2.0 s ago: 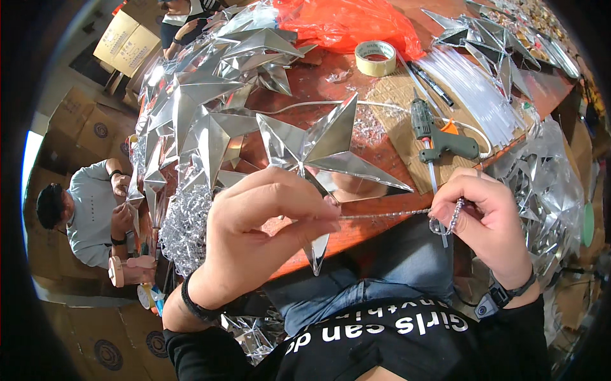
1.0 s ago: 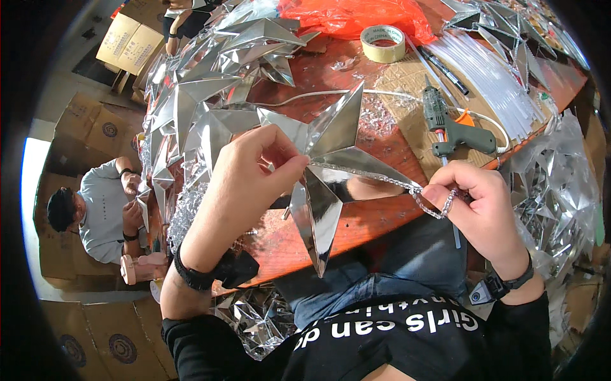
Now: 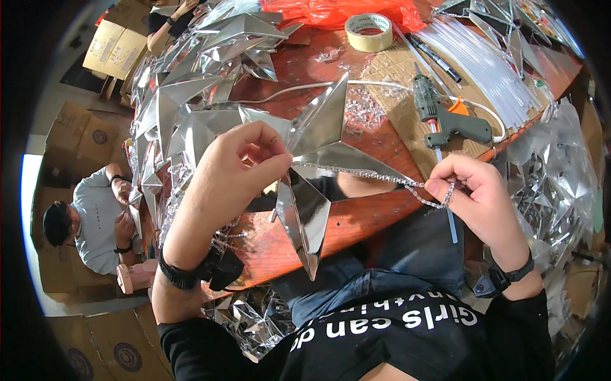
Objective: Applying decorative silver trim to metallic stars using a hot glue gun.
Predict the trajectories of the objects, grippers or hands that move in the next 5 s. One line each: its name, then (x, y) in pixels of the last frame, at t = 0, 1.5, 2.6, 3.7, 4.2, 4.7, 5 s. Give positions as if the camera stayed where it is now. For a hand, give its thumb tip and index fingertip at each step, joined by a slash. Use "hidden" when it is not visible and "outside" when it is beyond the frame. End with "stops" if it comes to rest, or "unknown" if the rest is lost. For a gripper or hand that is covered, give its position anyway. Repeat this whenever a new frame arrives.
silver metallic star: (292, 161) (297, 155) (303, 155) (300, 161) stops
silver beaded trim strand: (355, 172) (359, 139) (348, 120) (335, 116) stops
silver beaded trim strand: (442, 202) (562, 132) hidden (403, 243) (386, 266) (371, 277) (374, 263)
left hand: (285, 163)/(278, 161) (250, 196)/(252, 202) (273, 234)/(278, 220) (317, 250)/(333, 249) (325, 249)/(327, 272) (356, 276)/(375, 240) (342, 262)/(353, 255)
right hand: (430, 185)/(435, 188) (565, 125)/(548, 103) unknown

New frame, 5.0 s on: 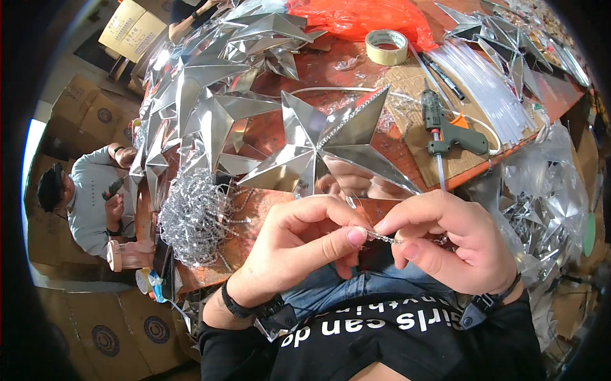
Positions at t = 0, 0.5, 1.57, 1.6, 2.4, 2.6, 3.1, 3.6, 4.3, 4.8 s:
green hot glue gun: (445, 131) (445, 131) (445, 131) (445, 131) (445, 131) (445, 131) (445, 131) (445, 131) (453, 127) (522, 88)
silver beaded trim strand: (352, 117) (352, 117) (352, 117) (352, 117) (352, 117) (352, 117) (352, 117) (352, 117) (347, 117) (327, 116)
silver beaded trim strand: (385, 238) (376, 175) (375, 179) (374, 180) (374, 180) (374, 180) (374, 181) (368, 181) (374, 171) (360, 156)
left hand: (355, 237)/(364, 233) (312, 156)/(304, 159) (316, 151)/(300, 155) (315, 151)/(300, 155) (315, 149)/(301, 153) (315, 150)/(301, 155) (312, 149)/(298, 150) (291, 137)/(290, 144) (282, 198)/(267, 149) (242, 178)/(237, 159)
right hand: (408, 248)/(389, 225) (436, 194)/(432, 174) (437, 202)/(430, 179) (438, 203)/(431, 180) (438, 209)/(432, 183) (438, 211)/(432, 187) (437, 208)/(433, 185) (435, 202)/(427, 189) (471, 143)/(464, 118) (510, 91)/(506, 82)

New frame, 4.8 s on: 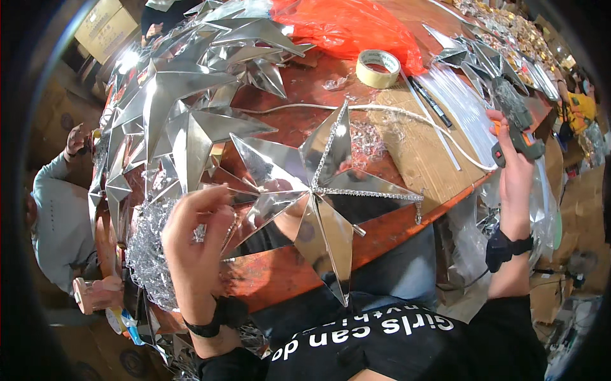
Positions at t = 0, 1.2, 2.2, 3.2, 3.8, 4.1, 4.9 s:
silver metallic star: (313, 190) (313, 190) (313, 190) (320, 179) stops
green hot glue gun: (516, 124) (411, 230) (421, 281) (438, 274) (414, 223) (404, 209) (410, 214)
silver beaded trim strand: (330, 143) (330, 143) (330, 143) (322, 142) (271, 161) stops
silver beaded trim strand: (368, 193) (368, 193) (368, 193) (366, 181) (323, 136) stops
left hand: (227, 215)/(220, 191) (180, 219)/(172, 203) (173, 207)/(171, 194) (261, 233)/(245, 238) (318, 310)/(319, 297) (227, 280)/(217, 269) (197, 233)/(197, 227)
right hand: (504, 125)/(498, 114) (426, 297)/(432, 208) (433, 331)/(434, 252) (434, 313)/(450, 250) (407, 280)/(431, 200) (401, 267)/(425, 198) (412, 276)/(426, 200)

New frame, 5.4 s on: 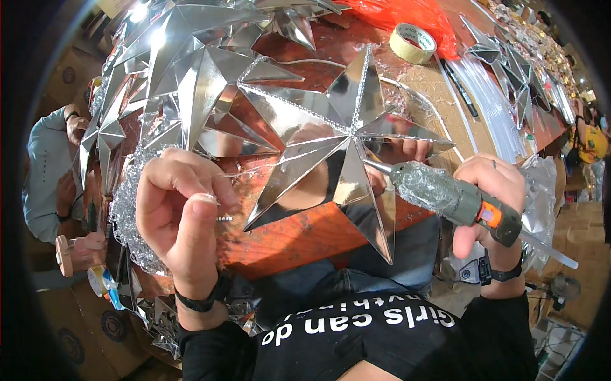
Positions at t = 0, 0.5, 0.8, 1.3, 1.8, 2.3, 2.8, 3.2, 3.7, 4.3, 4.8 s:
green hot glue gun: (452, 198) (456, 219) (459, 240) (460, 256) (463, 268) (487, 231) (453, 203) (444, 204) (447, 222) (450, 252) (449, 280)
silver beaded trim strand: (296, 107) (296, 107) (296, 107) (296, 107) (296, 107) (299, 126) (299, 168) stops
silver beaded trim strand: (362, 90) (362, 90) (362, 90) (362, 90) (362, 90) (356, 84) (311, 98) stops
left hand: (206, 196)/(193, 193) (241, 193)/(208, 194) (236, 184)/(201, 187) (228, 169)/(207, 183) (227, 169)/(211, 182) (311, 238)/(309, 222) (347, 290)/(345, 277) (314, 267)/(306, 265) (299, 249)/(267, 251) (250, 206)/(256, 206) (271, 207)/(264, 194)
right hand: (437, 259)/(461, 190) (447, 282)/(468, 208) (455, 302)/(474, 223) (459, 314)/(471, 236) (472, 324)/(477, 248) (461, 290)/(486, 216) (424, 270)/(464, 187) (422, 269)/(463, 195) (431, 288)/(462, 209) (440, 310)/(464, 232) (444, 323)/(468, 257)

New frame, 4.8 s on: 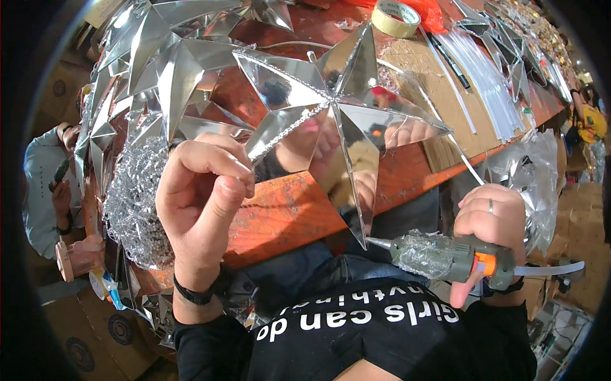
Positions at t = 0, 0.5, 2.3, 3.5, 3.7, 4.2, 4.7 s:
green hot glue gun: (449, 259) (500, 155) (452, 122) stops
left hand: (241, 183)/(237, 172) (259, 184)/(231, 164) (360, 360)/(167, 227) (370, 319)/(343, 319) (371, 322)/(321, 280) (371, 327)/(297, 258) (379, 331)/(331, 208)
right hand: (446, 307)/(469, 234) (473, 173)/(501, 136) (387, 344)/(387, 346) (395, 325)/(389, 325) (399, 324)/(393, 326) (399, 324)/(400, 325) (405, 328)/(394, 331)

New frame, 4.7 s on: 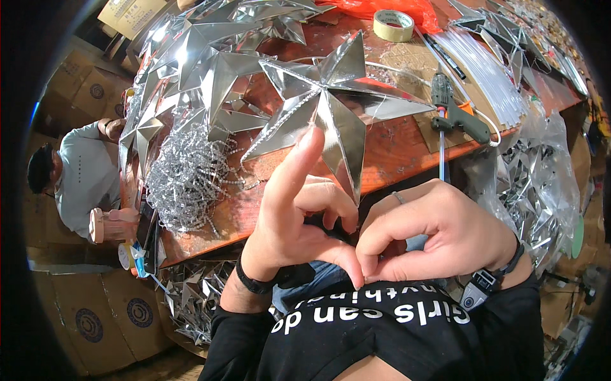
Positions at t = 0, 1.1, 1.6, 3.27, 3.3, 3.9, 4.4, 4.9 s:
silver beaded trim strand: hidden hidden hidden (263, 114) (263, 120) (405, 122) (353, 135) (410, 113)
left hand: (364, 285)/(285, 116) (211, 198)/(221, 205) (195, 146)/(187, 137) (177, 157)/(173, 142) (181, 164)/(177, 150) (188, 156)/(190, 132) (325, 92)/(350, 140) (352, 115)/(356, 137)
right hand: (382, 270)/(368, 268) (415, 174)/(400, 155) (370, 213)/(361, 180) (394, 90)/(375, 111) (410, 96)/(391, 116) (427, 124)/(403, 125) (402, 141)/(384, 116) (423, 124)/(434, 111)

